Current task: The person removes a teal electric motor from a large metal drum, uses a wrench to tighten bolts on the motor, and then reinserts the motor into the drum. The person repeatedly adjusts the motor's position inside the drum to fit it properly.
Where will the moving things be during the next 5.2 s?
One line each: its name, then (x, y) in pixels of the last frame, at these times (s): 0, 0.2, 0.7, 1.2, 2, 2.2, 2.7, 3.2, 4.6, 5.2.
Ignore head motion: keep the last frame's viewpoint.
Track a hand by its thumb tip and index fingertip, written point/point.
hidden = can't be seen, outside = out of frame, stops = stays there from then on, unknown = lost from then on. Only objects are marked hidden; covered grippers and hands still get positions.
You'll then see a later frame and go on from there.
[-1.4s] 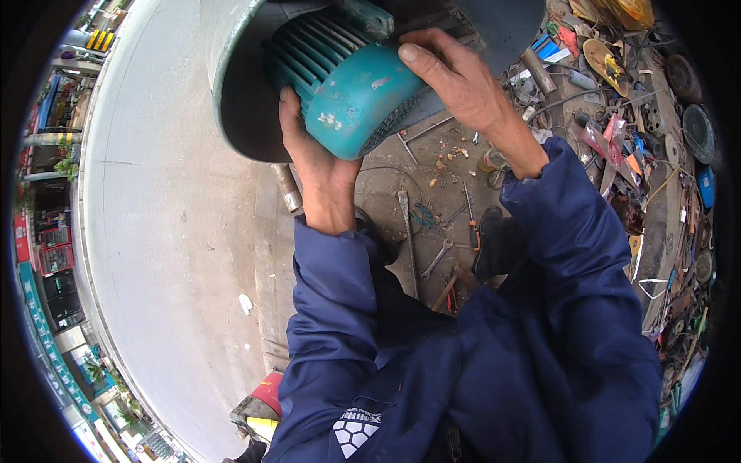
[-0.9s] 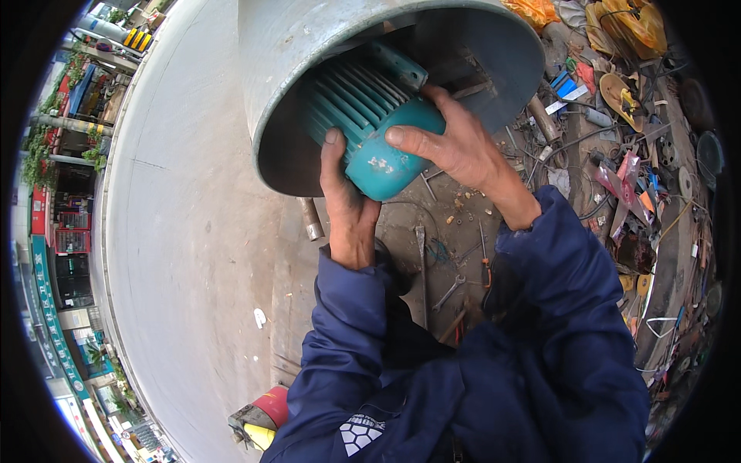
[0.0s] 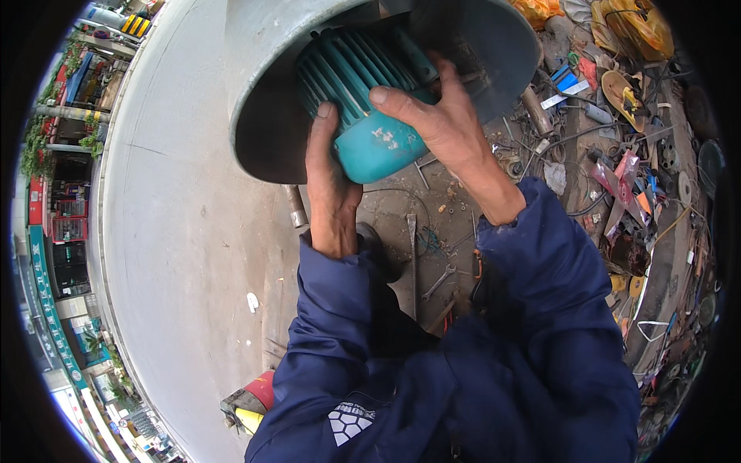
teal electric motor: (366, 104) (361, 113) (374, 99) (373, 94) (405, 85) (416, 81) (422, 80) (421, 76) (402, 91) (399, 92)
left hand: (320, 106)/(345, 92) (310, 105)/(343, 91) (321, 114)/(337, 97) (376, 138)/(314, 93) (431, 123)/(354, 54) (439, 123)/(369, 50) (442, 127)/(377, 53) (447, 129)/(366, 62) (412, 131)/(362, 83) (408, 137)/(358, 88)
right hand: (380, 95)/(422, 55) (373, 97)/(418, 60) (392, 71)/(413, 43) (436, 56)/(397, 63) (434, 79)/(392, 79) (466, 66)/(432, 66) (481, 70)/(438, 60) (484, 65)/(447, 56) (461, 73)/(437, 69) (466, 75)/(442, 71)

